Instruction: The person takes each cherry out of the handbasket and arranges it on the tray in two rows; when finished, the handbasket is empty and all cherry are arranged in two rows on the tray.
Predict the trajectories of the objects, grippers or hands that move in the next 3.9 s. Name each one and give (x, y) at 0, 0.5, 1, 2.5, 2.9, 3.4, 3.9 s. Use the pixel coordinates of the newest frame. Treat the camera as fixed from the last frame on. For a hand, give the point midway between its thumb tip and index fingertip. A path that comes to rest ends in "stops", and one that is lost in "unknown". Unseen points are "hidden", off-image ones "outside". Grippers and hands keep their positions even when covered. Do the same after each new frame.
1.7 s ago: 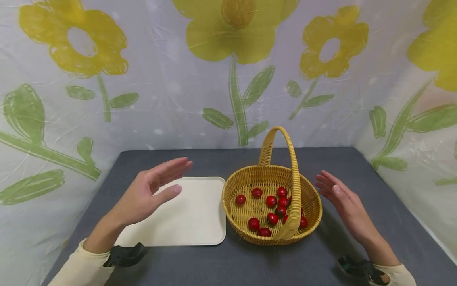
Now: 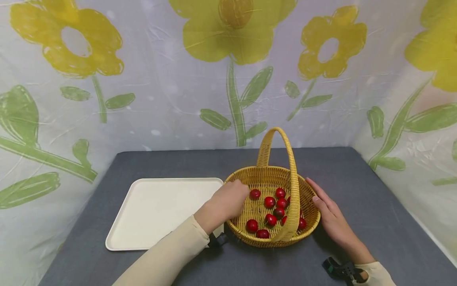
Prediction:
dark red cherry: (245, 199) (249, 198) (232, 182) (218, 182) (219, 186) stops
left hand: (237, 198) (246, 198) (228, 182) (214, 181) (215, 185) (213, 181) (222, 175)

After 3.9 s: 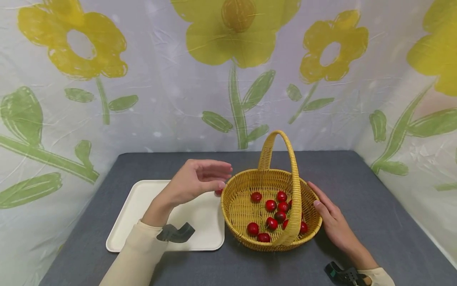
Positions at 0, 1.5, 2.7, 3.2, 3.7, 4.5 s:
dark red cherry: (253, 230) (255, 229) (208, 188) (197, 184) (205, 185) (209, 189)
left hand: (223, 177) (252, 228) (206, 188) (196, 183) (204, 184) (208, 187)

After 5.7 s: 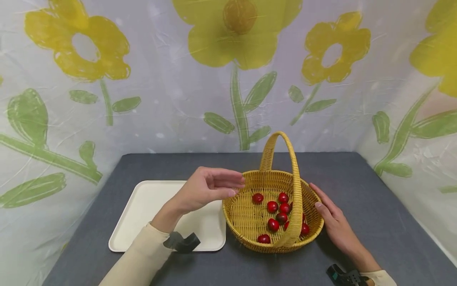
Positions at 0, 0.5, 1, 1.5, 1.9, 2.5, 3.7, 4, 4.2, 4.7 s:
dark red cherry: (264, 239) (264, 239) (263, 231) (262, 223) (266, 211) (216, 203) (197, 193) (198, 190) (198, 190) (200, 187)
left hand: (234, 186) (262, 227) (262, 238) (257, 224) (265, 213) (214, 201) (194, 192) (195, 190) (195, 188) (196, 182)

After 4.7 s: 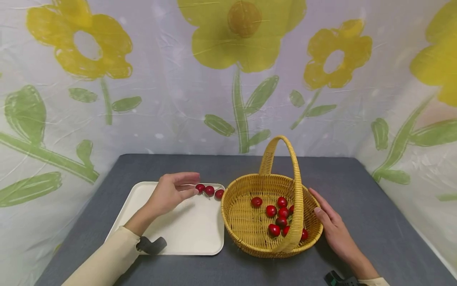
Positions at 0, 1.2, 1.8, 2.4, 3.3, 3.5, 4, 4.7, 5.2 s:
bright red cherry: (274, 230) (274, 230) (276, 229) (277, 214) (209, 200) (193, 199) (186, 195) (188, 192) (189, 190)
left hand: (195, 184) (275, 221) (272, 229) (273, 215) (205, 198) (191, 198) (183, 195) (185, 189) (183, 183)

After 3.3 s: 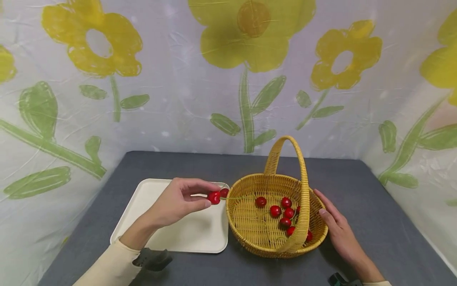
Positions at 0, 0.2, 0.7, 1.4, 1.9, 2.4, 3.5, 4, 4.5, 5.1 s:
bright red cherry: (214, 198) (199, 197) (191, 193) (194, 190) stops
red cherry with dark patch: (285, 222) (285, 222) (285, 222) (285, 222) (285, 222) (285, 222) (286, 222) (282, 222) (276, 210) (215, 205)
left hand: (210, 196) (197, 196) (188, 193) (190, 187) (188, 181) (221, 189) (285, 222) (280, 224) (276, 212) (213, 207)

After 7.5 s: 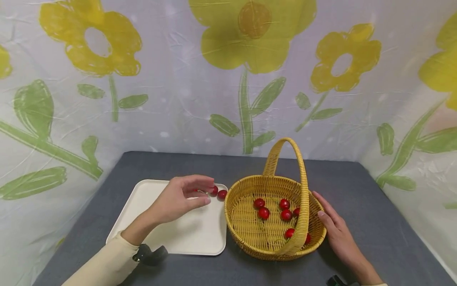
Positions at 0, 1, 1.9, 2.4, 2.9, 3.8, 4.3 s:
bright red cherry: (290, 234) (290, 234) (280, 233) (284, 220) (284, 205) (201, 210) (173, 204)
left hand: (208, 191) (285, 233) (278, 233) (285, 222) (281, 204) (201, 210) (174, 205)

